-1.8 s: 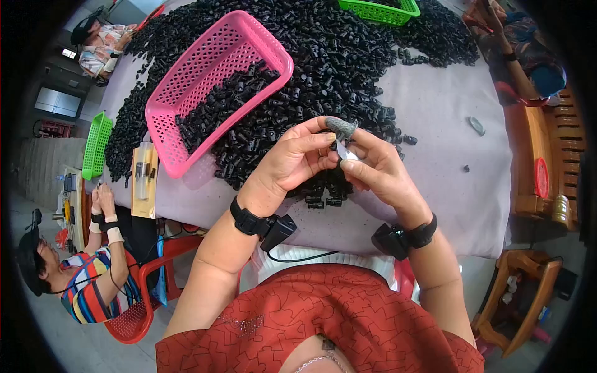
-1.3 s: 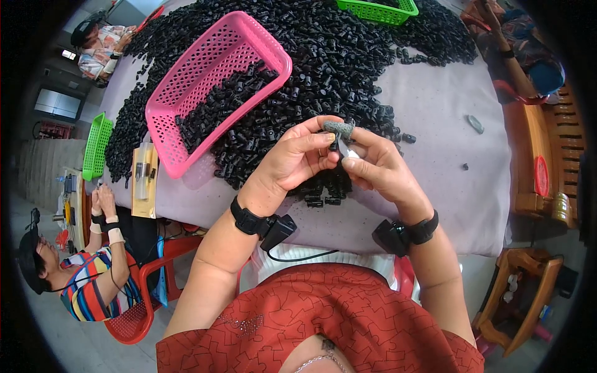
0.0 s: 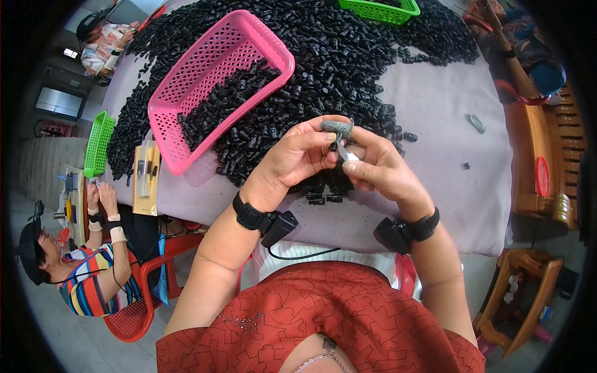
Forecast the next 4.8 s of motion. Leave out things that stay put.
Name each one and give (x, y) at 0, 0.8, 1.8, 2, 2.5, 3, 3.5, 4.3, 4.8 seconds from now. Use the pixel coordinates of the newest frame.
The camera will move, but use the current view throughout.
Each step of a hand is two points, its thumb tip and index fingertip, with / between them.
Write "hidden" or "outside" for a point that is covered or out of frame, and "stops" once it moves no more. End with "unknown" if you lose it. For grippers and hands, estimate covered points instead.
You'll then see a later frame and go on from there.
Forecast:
small trimming knife: (349, 157) (354, 149) (362, 140) (362, 140) (362, 139) (362, 139) (348, 152) (349, 153) (354, 145)
small black plastic part: hidden hidden hidden hidden (314, 115) (327, 123) (335, 131) (335, 136) (338, 139)
left hand: (329, 135)/(345, 121) (331, 136)/(349, 122) (240, 76)/(223, 64) (301, 103)/(302, 92) (317, 120)/(315, 109) (320, 118)/(333, 110) (325, 123)/(334, 116) (327, 126)/(337, 116) (329, 129)/(340, 119)
right hand: (347, 159)/(333, 139) (351, 149)/(336, 139) (356, 136)/(350, 137) (356, 137)/(350, 136) (355, 137)/(351, 138) (356, 136)/(350, 137) (345, 155)/(337, 122) (346, 157)/(333, 124) (348, 150)/(336, 131)

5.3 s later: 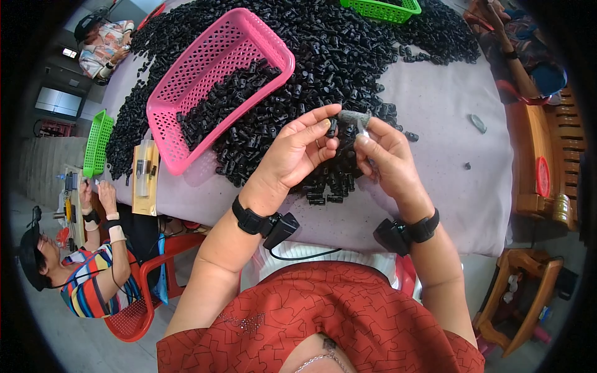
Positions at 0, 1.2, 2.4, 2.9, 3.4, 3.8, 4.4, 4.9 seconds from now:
small trimming knife: (363, 135) (361, 136) (347, 154) (348, 153) (347, 151) (350, 152) (351, 149) (366, 137)
small black plastic part: (332, 127) (328, 123) (334, 137) (333, 138) (333, 138) (333, 140) (334, 139) (259, 83)
left hand: (324, 122)/(338, 110) (316, 114)/(331, 109) (327, 127)/(338, 114) (328, 128)/(339, 116) (328, 127)/(339, 115) (328, 128)/(339, 116) (329, 129)/(340, 117) (251, 88)/(254, 76)
right hand: (355, 137)/(345, 125) (355, 137)/(347, 130) (344, 159)/(332, 125) (343, 159)/(332, 128) (342, 156)/(331, 133) (345, 155)/(332, 131) (345, 155)/(332, 130) (356, 138)/(349, 121)

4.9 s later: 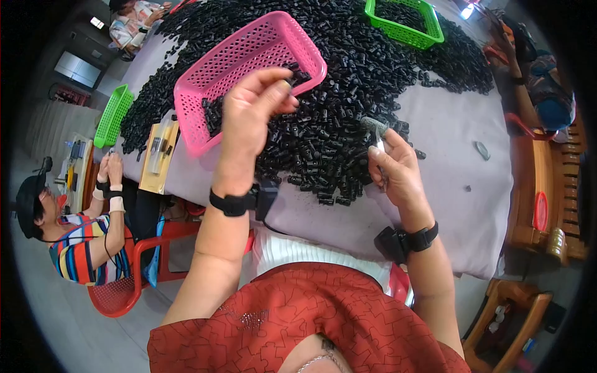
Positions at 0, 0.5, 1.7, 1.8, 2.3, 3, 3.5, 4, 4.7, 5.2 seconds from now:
small trimming knife: (380, 146) (374, 148) (354, 163) (354, 162) (354, 165) (361, 155) (369, 151) (363, 154) (354, 165) (354, 169)
small black plastic part: hidden hidden (348, 145) (348, 147) (343, 150) (342, 149) (337, 144) (336, 141) (341, 154) (343, 159)
left hand: (284, 85)/(288, 75) (304, 132)/(307, 120) (336, 141)/(346, 135) (336, 142)/(347, 136) (334, 143)/(344, 134) (334, 146)/(350, 133) (325, 134)/(335, 135) (327, 133)/(340, 126) (335, 144)/(347, 133) (336, 148)/(351, 137)
right hand: (371, 145)/(365, 130) (366, 148)/(358, 135) (351, 169)/(347, 138) (351, 169)/(345, 139) (349, 172)/(343, 145) (357, 160)/(349, 150) (363, 153)/(357, 147) (358, 158)/(351, 145) (349, 172)/(344, 144) (350, 173)/(341, 147)

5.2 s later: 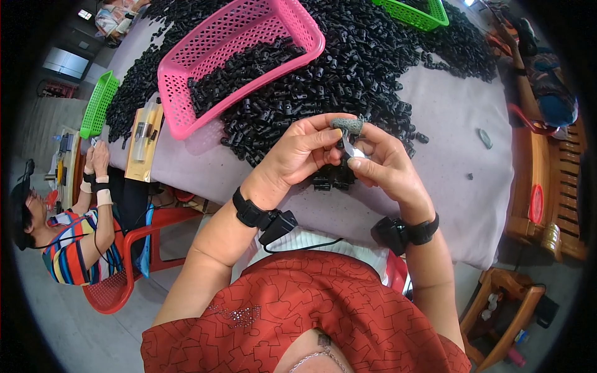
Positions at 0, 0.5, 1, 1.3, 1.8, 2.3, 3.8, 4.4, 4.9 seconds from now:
small trimming knife: (354, 153) (358, 145) (354, 155) (358, 146) (354, 153) (359, 150) (364, 133) (364, 136) (360, 132)
left hand: (335, 129)/(350, 117) (338, 134)/(354, 121) (337, 133)/(351, 119) (340, 134)/(355, 119) (337, 132)/(351, 117) (335, 132)/(352, 118) (341, 353)/(351, 344) (293, 339)/(297, 337) (177, 368)/(171, 359)
right hand: (351, 157)/(340, 128) (350, 154)/(341, 131) (349, 163)/(339, 133) (354, 154)/(343, 133) (350, 161)/(339, 136) (355, 154)/(341, 133) (359, 134)/(360, 143) (358, 135)/(354, 139) (357, 135)/(355, 141)

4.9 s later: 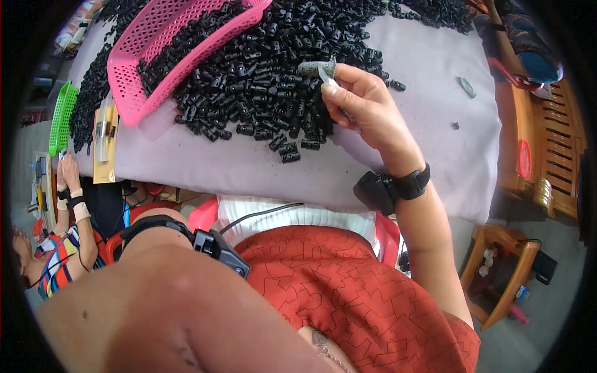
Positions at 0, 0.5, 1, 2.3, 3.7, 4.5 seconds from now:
left hand: (148, 371)/(145, 361) (117, 328)/(115, 319) (136, 332)/(133, 330) (174, 304)/(175, 310) (248, 267)/(253, 274) (283, 235)/(292, 239)

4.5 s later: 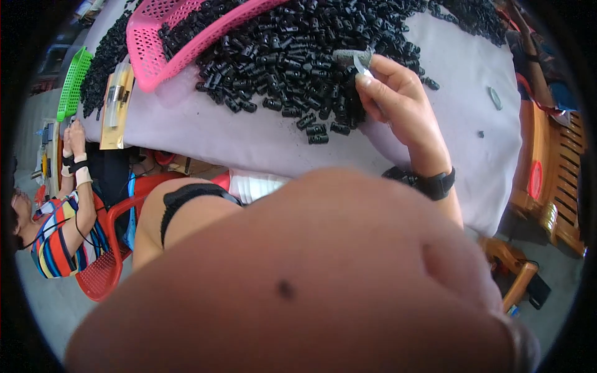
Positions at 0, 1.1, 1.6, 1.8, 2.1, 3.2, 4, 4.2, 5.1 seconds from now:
small trimming knife: (365, 73) (362, 70) (370, 71) (365, 68) (367, 71) (313, 104) (316, 106) (321, 100) (316, 117)
small black plastic part: hidden hidden hidden hidden (322, 139) (300, 96) (300, 100) (301, 103) (302, 106)
left hand: (317, 233)/(323, 237) (326, 174)/(335, 176) (307, 129)/(317, 134) (305, 141)/(310, 133) (313, 146)/(319, 134) (287, 82)/(296, 70) (290, 89)/(302, 73) (289, 93)/(306, 74) (291, 95)/(309, 75)
right hand: (359, 73)/(359, 84) (355, 73)/(349, 76) (363, 70)/(359, 77) (359, 67)/(355, 76) (359, 72)/(354, 76) (305, 112)/(294, 76) (311, 107)/(298, 97) (314, 105)/(301, 98) (311, 125)/(293, 89)

